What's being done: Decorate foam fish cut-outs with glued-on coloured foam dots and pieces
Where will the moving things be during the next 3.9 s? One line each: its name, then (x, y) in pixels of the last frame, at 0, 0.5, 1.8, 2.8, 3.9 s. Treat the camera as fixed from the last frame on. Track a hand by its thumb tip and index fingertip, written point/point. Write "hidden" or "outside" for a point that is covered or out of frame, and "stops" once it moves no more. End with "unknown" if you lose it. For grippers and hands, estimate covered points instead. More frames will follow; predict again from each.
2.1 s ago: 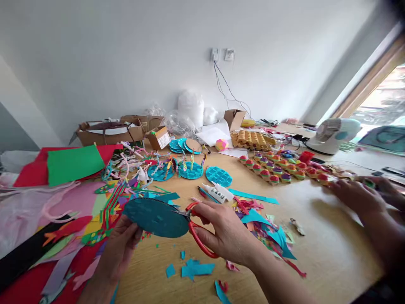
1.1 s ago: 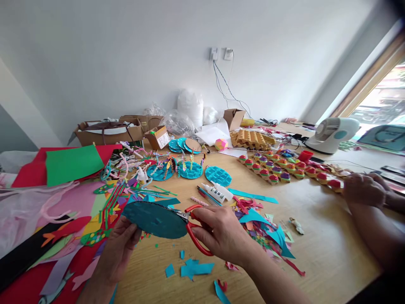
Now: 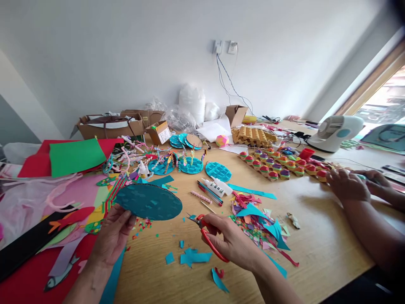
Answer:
blue woven-pattern disc: (149, 202) (156, 209) (158, 215) (162, 220) (161, 217)
red-handled scissors: (204, 229) (197, 215) (190, 215) (193, 221) (196, 220)
left hand: (132, 212)/(125, 208) (137, 215)/(131, 209) (140, 216)/(137, 209) stops
right hand: (203, 230)/(205, 235) (197, 219)/(193, 209) (190, 221)/(189, 212) (192, 226)/(193, 221) (198, 225)/(196, 221)

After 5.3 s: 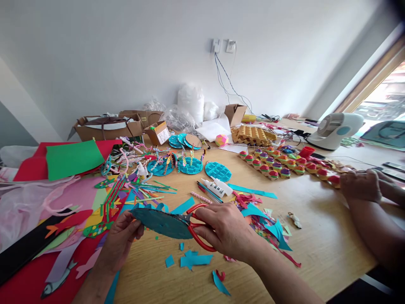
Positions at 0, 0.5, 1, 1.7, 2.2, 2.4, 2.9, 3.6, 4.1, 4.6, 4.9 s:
blue woven-pattern disc: (162, 223) (162, 226) (161, 221) (164, 217) (161, 205) (161, 207) (177, 213) (181, 215) stops
red-handled scissors: (191, 223) (192, 227) (194, 225) (220, 217) (213, 222) (210, 222) (219, 220) (205, 220) (194, 221) stops
blue angular offcut: (183, 207) (181, 210) (184, 209) (212, 196) (205, 204) (202, 206) (212, 201) (197, 205) (171, 216) (170, 214) (174, 225)
left hand: (142, 220)/(139, 218) (142, 220)/(138, 219) (140, 220)/(138, 218) (137, 220)/(136, 218) (142, 221)/(146, 219) (141, 223)/(145, 220) (161, 223)/(164, 221) (166, 230)/(170, 235) (179, 221)/(182, 206) (176, 215)/(178, 218) (176, 212)/(175, 213)
right hand: (193, 226)/(198, 228) (192, 232)/(194, 228) (193, 233)/(194, 228) (216, 216)/(216, 219) (213, 224)/(212, 222) (212, 225)/(211, 220) (220, 221)/(217, 217) (207, 223)/(206, 214) (197, 225)/(199, 216) stops

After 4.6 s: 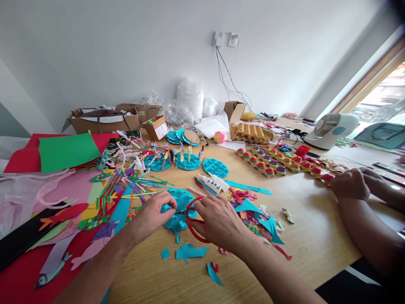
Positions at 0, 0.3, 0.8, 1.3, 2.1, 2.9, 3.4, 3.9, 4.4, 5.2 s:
blue woven-pattern disc: (178, 209) (178, 209) (178, 209) (178, 209) (178, 209) (175, 209) (174, 208) (175, 207) (173, 203) (172, 195)
red-handled scissors: (189, 215) (189, 214) (209, 207) (207, 209) (209, 202) (207, 202) (209, 196) (209, 192) (209, 189) (204, 187)
blue angular offcut: (167, 208) (170, 219) (175, 237) (181, 255) (181, 264) stops
left hand: (172, 209)/(175, 212) (173, 206)/(172, 207) (170, 222)/(172, 226) (174, 248)/(177, 253) (153, 215)/(152, 202) (156, 208)/(154, 204) (155, 208)/(149, 204) (154, 206)/(150, 200) (149, 203)/(144, 196) (147, 199)/(142, 188)
right hand: (191, 219)/(192, 209) (191, 219)/(193, 211) (210, 208)/(211, 208) (207, 211)/(209, 211) (203, 208)/(204, 206) (199, 206)/(202, 205) (200, 201)/(201, 199) (200, 197)/(203, 196) (199, 193)/(201, 192) (195, 190)/(198, 189)

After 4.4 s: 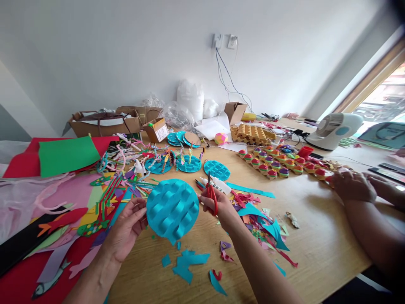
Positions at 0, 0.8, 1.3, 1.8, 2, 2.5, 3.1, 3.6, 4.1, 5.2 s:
blue woven-pattern disc: (173, 209) (172, 200) (171, 204) (172, 207) (173, 208) (174, 212) (170, 206) (169, 214) (172, 211) (158, 211)
red-handled scissors: (211, 193) (205, 191) (203, 192) (203, 195) (204, 195) (205, 194) (202, 196) (202, 200) (204, 202) (209, 213)
left hand: (149, 208)/(144, 201) (147, 204)/(141, 192) (147, 211)/(149, 207) (149, 211)/(148, 203) (148, 212)/(144, 203) (147, 211)/(148, 206) (143, 210)/(141, 205) (138, 209)/(141, 205) (142, 206)/(144, 202) (135, 202)/(132, 198)
right hand: (200, 197)/(202, 196) (196, 194)/(199, 193) (194, 197)/(197, 196) (195, 201)/(197, 198) (195, 201)/(197, 198) (196, 201)/(198, 197) (195, 205)/(197, 203) (195, 209)/(194, 204) (196, 211)/(195, 207) (205, 217)/(205, 213)

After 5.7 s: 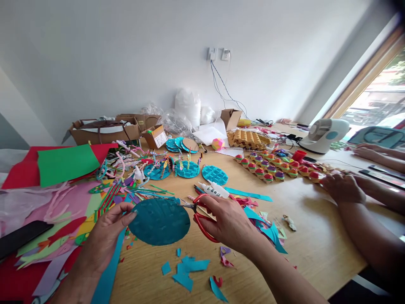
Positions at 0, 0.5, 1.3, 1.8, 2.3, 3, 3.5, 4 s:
red-handled scissors: (197, 212) (193, 212) (192, 214) (191, 216) (191, 218) (192, 220) stops
left hand: (137, 212)/(133, 209) (137, 215)/(132, 210) (137, 212)/(135, 211) (134, 214)/(132, 212) (136, 215)/(134, 215) (135, 215)/(134, 215) (141, 217)/(139, 217) (140, 219)/(139, 218)
right hand: (198, 215)/(195, 205) (196, 216)/(193, 205) (192, 219)/(194, 213) (194, 218)/(193, 216) (192, 224)/(194, 217) (193, 224)/(195, 220) (191, 226)/(190, 216) (193, 227)/(194, 221)

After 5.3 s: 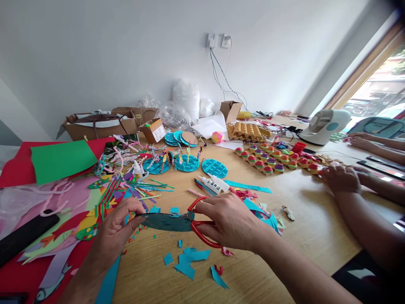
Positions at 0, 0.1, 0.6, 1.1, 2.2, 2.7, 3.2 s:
blue woven-pattern disc: (166, 221) (166, 221) (165, 223) (166, 223) (165, 219) (152, 209) (159, 208)
red-handled scissors: (193, 219) (193, 219) (191, 222) (191, 224) (198, 215) (202, 224) (203, 232)
left hand: (143, 216)/(144, 215) (143, 216)/(144, 215) (142, 215)/(143, 215) (144, 216)/(145, 217) (141, 214)/(141, 214) (123, 213)/(125, 210) (135, 216)/(139, 214)
right hand: (198, 223)/(199, 219) (197, 223)/(201, 222) (195, 226)/(200, 226) (194, 227)/(202, 226) (199, 216)/(200, 214) (206, 224)/(210, 222) (209, 234)/(210, 229)

